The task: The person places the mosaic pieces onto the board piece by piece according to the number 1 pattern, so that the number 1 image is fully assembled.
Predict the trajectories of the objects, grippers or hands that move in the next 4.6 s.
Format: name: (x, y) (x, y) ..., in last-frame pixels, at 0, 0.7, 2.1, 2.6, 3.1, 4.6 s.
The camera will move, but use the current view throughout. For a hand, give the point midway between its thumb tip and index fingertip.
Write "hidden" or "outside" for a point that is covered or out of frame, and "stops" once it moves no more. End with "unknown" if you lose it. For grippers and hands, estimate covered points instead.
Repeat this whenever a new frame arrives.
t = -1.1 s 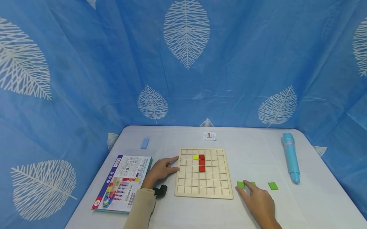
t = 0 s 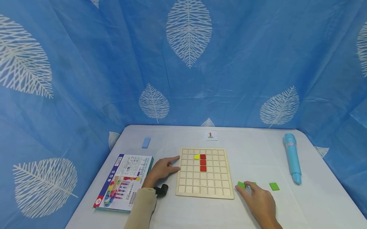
green square mosaic tile: (241, 185) (231, 184) (204, 176) (198, 174) stops
right hand: (242, 187) (232, 186) (204, 178) (197, 175) stops

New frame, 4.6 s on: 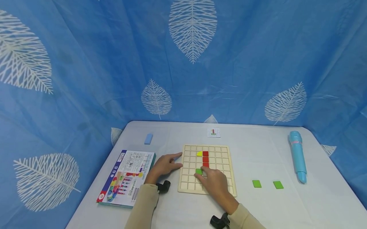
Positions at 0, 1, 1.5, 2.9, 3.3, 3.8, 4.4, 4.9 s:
right hand: (199, 172) (199, 173) (205, 175) (257, 184) (259, 186) stops

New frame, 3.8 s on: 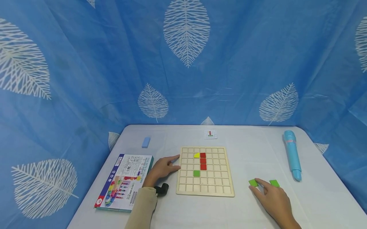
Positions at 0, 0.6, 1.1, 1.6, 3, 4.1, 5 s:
green square mosaic tile: (253, 183) (252, 182) (254, 181) (253, 180) (227, 176) (209, 174) (204, 173)
right hand: (255, 185) (255, 185) (257, 184) (256, 182) (229, 178) (210, 175) (205, 175)

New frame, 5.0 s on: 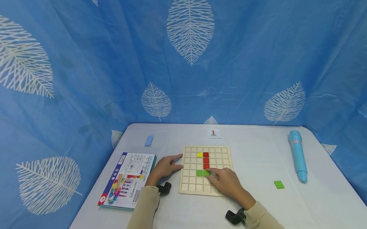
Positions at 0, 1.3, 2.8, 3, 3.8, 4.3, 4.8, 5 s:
green square mosaic tile: (279, 184) (279, 184) (279, 185) (279, 185) (279, 184) (279, 185) (269, 183) (261, 183)
right hand: (207, 175) (219, 176) (285, 188) (285, 189) (286, 189) (286, 189) (272, 185) (264, 185)

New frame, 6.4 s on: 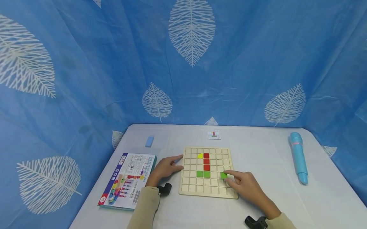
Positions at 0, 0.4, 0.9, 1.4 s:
green square mosaic tile: (224, 176) (217, 175) (215, 174) hidden
right hand: (225, 178) (219, 176) (216, 176) unknown

